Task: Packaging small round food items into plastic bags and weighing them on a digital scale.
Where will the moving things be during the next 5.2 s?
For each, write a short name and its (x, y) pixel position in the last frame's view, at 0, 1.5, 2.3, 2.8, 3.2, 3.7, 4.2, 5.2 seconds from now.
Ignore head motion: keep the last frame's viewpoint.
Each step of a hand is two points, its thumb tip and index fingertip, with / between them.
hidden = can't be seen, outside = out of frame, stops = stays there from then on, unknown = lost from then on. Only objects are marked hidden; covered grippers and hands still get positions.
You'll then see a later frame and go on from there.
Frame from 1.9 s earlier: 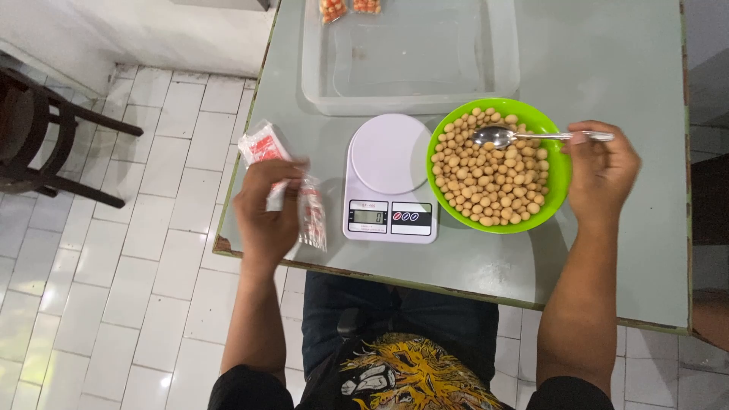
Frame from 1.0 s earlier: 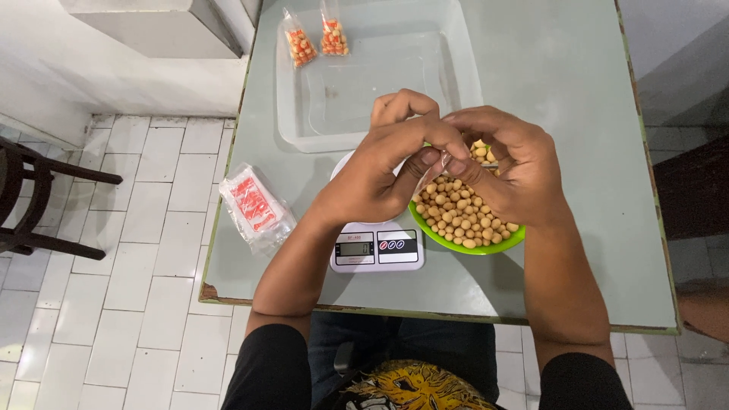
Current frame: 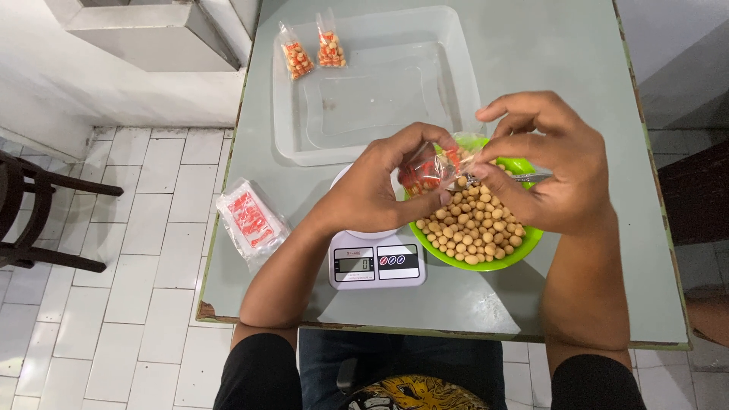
metal spoon: (507, 179) (507, 179) (507, 179) (513, 165) (508, 152) (516, 158) (543, 154) (557, 154)
small clear plastic bag with red print: (435, 169) (444, 165) (411, 178) (411, 176) (408, 173) (414, 176) (430, 176) (444, 193)
left hand: (449, 196)/(450, 152) (435, 167)/(444, 138) (414, 193)/(421, 163) (401, 189)/(414, 166) (404, 186)/(413, 165) (411, 194)/(421, 165) (434, 201)/(437, 158) (452, 211)/(452, 181)
right hand: (474, 161)/(482, 159) (437, 195)/(434, 149) (529, 172)/(548, 172) (546, 146)/(561, 151) (548, 133)/(540, 134) (534, 137)/(525, 149) (575, 121)/(561, 144) (594, 129)/(573, 154)

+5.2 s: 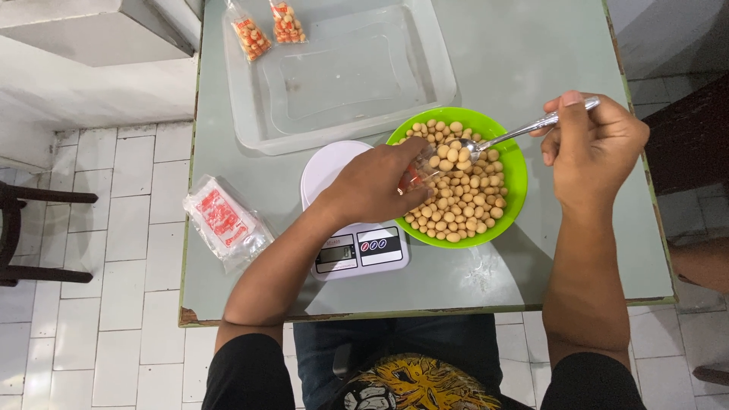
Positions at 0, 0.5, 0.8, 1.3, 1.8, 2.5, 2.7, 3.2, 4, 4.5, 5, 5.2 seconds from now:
metal spoon: (515, 132) (497, 150) (526, 115) (481, 132) (524, 121) (522, 128) (508, 140) (555, 128) (479, 130) (517, 120) (541, 102) (513, 106)
small clear plastic bag with red print: (418, 173) (423, 171) (421, 158) (413, 154) (420, 160) (426, 171) (428, 173) (422, 156) (411, 149) (413, 153) (418, 154) (420, 154)
left hand: (428, 192)/(425, 160) (438, 185)/(432, 157) (432, 176)/(428, 155) (420, 189)/(426, 137) (430, 194)/(430, 146) (437, 203)/(437, 154) (440, 204)/(437, 157) (442, 177)/(437, 132) (426, 159)/(431, 101) (431, 170)/(432, 116) (437, 179)/(436, 123) (440, 179)/(437, 118)
right hand: (570, 90)/(549, 119) (549, 152)/(537, 145) (574, 89)/(558, 96) (503, 99)/(492, 117) (577, 80)/(554, 100) (577, 88)/(553, 116) (557, 102)/(538, 121) (658, 126)/(621, 128) (511, 94)/(497, 109) (566, 81)/(543, 100) (617, 39)/(585, 74) (582, 51)/(549, 74)

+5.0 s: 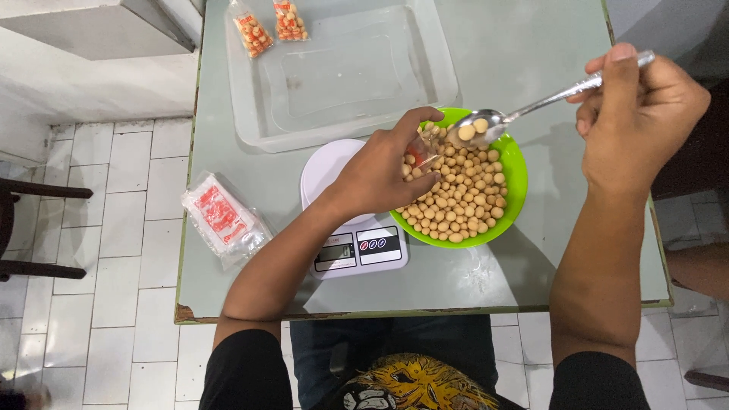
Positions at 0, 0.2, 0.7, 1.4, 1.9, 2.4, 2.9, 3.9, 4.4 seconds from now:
metal spoon: (544, 102) (518, 105) (536, 115) (512, 122) (509, 123) (508, 124) (506, 127) (509, 126) (485, 137)
small clear plastic bag with red print: (420, 154) (422, 154) (404, 149) (332, 175) (340, 178) (342, 179) (340, 181) (342, 183) (342, 188)
left hand: (438, 178)/(438, 123) (441, 178)/(439, 118) (405, 136)/(421, 109) (341, 160)/(339, 161) (336, 204)/(337, 197) (334, 213)/(333, 193) (319, 231)/(324, 187) (317, 198)/(318, 200) (337, 177)/(333, 183)
right hand: (619, 42)/(587, 77) (586, 53)/(552, 76) (610, 82)/(579, 101) (565, 86)/(544, 104) (561, 88)/(543, 109) (558, 87)/(541, 110) (555, 89)/(539, 111) (559, 90)/(543, 109) (516, 105)/(514, 122)

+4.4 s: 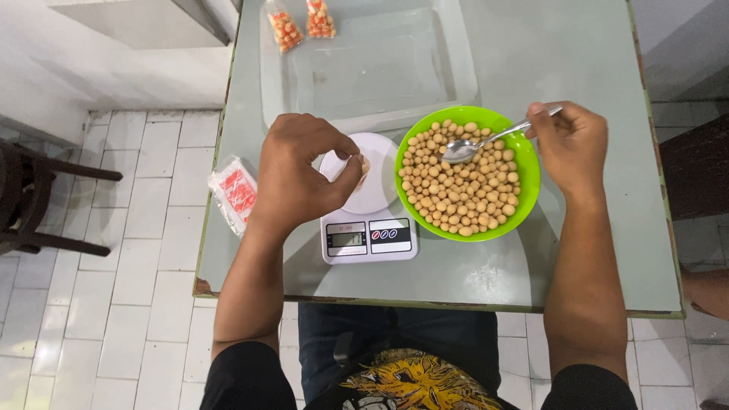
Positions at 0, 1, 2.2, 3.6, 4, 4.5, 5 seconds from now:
metal spoon: (501, 134) (511, 137) (511, 128) (556, 120) (526, 105) (522, 123) (526, 119)
small clear plastic bag with red print: (360, 169) (453, 186) (409, 161) (418, 169) (416, 171) (412, 161) (372, 158)
left hand: (356, 157)/(352, 162) (481, 223)/(478, 126) (428, 162)/(416, 155) (424, 182)/(418, 154) (426, 183)/(420, 150) (427, 174)/(413, 138) (386, 142)/(377, 145)
right hand: (533, 104)/(530, 121) (481, 167)/(487, 162) (526, 112)/(520, 111) (585, 90)/(573, 110) (542, 77)/(537, 94) (539, 108)/(528, 118) (545, 96)/(541, 109)

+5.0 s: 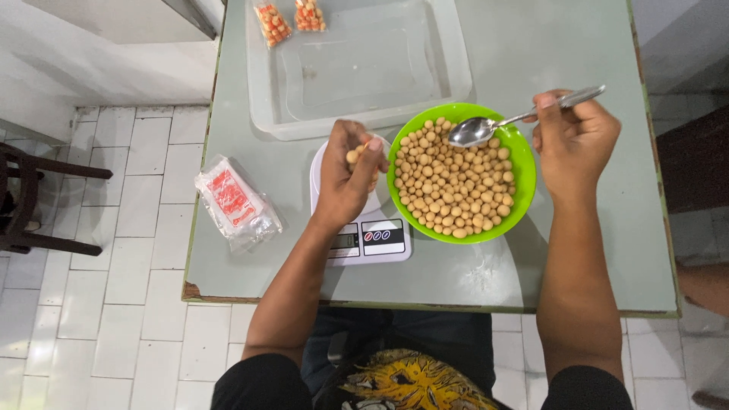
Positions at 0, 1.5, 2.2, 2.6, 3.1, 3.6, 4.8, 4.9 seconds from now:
metal spoon: (522, 117) (519, 122) (519, 122) (522, 120) (523, 121) (524, 120) (468, 150) (468, 150)
small clear plastic bag with red print: (361, 159) (355, 173) (352, 174) (352, 174) (352, 174) (352, 172) (279, 71) (273, 64)
left hand: (376, 142)/(367, 145) (343, 153)/(336, 131) (340, 148)/(336, 132) (325, 144)/(332, 130) (316, 150)/(319, 142) (323, 161)/(325, 160) (261, 36)/(283, 52) (259, 29)/(279, 43)
right hand: (542, 93)/(537, 107) (530, 98)/(530, 114) (533, 98)/(533, 113) (536, 99)/(534, 112) (537, 99)/(536, 113) (539, 97)/(538, 111) (414, 58)/(414, 39) (348, 46)/outside

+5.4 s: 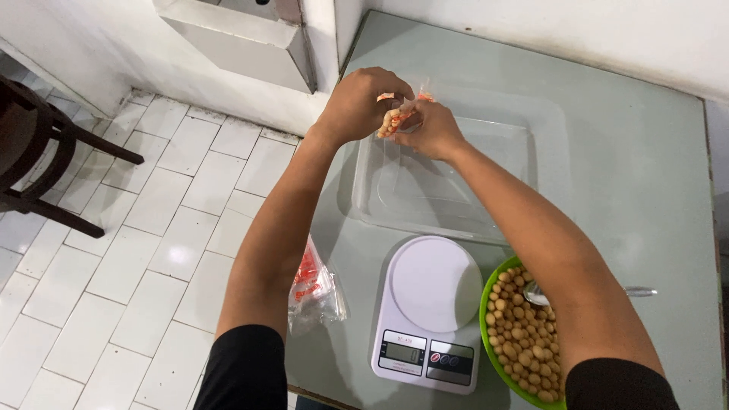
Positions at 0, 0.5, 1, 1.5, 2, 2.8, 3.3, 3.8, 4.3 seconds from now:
metal spoon: (540, 294) (540, 294) (540, 294) (540, 294) (540, 294) (540, 294) (540, 294) (605, 275) (591, 277)
small filled snack bag with red print: (425, 97) (425, 97) (428, 108) (434, 111) (390, 132) (397, 149) stops
left hand: (394, 98)/(408, 101) (391, 108)/(407, 76) (391, 116)/(400, 99) (390, 103)/(397, 99) (396, 94)/(404, 84) (387, 71)/(391, 55) (312, 233)/(305, 209) (346, 328)/(345, 308) (312, 324)/(323, 340)
right hand: (390, 139)/(392, 122) (387, 129)/(405, 125) (424, 126)/(441, 124) (425, 120)/(436, 114) (384, 143)/(396, 131) (403, 161)/(419, 131) (577, 226)/(591, 220) (686, 280)/(683, 283) (663, 282)/(658, 283)

